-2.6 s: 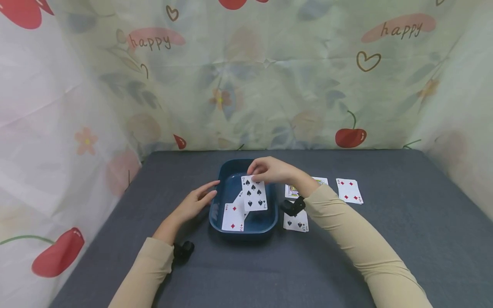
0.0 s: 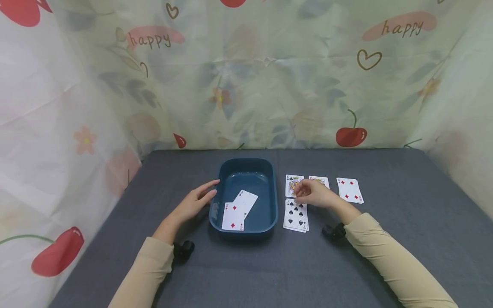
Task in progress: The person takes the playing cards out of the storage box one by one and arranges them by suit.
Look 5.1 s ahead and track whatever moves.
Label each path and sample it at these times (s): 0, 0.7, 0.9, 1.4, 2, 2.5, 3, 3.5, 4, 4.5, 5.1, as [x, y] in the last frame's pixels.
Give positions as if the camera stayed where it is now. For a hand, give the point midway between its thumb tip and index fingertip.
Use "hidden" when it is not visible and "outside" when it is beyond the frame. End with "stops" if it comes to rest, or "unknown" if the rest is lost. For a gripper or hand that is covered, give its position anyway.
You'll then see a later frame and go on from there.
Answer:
right hand: [294, 196] [283, 181] [275, 177] [256, 177] [235, 181] [227, 187] [229, 195] [231, 201] [231, 206] [230, 206] [231, 193]

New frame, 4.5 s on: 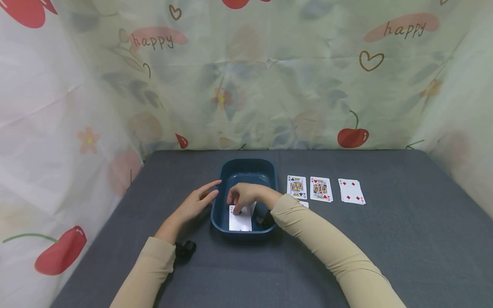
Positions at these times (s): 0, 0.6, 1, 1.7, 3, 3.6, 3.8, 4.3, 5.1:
two of diamonds playing card: [240, 218] [240, 211] [253, 198] [276, 190] [341, 185] [352, 188] stops
right hand: [232, 207] [233, 194] [244, 180] [269, 172] [334, 167] [342, 172] [343, 174] [345, 172] [310, 165]

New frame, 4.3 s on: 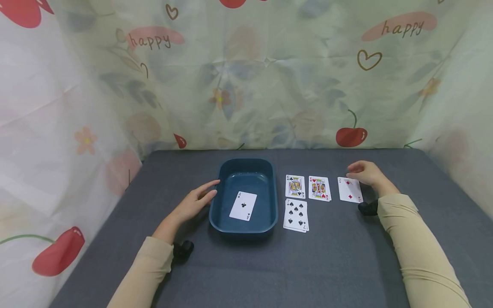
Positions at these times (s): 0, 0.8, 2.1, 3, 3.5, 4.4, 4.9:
ace of clubs playing card: [243, 205] [243, 205] [243, 205] [242, 207] [239, 208] [235, 194] [245, 189]
right hand: [344, 172] [308, 165] [238, 177] [239, 193] [240, 197] [235, 178] [246, 173]

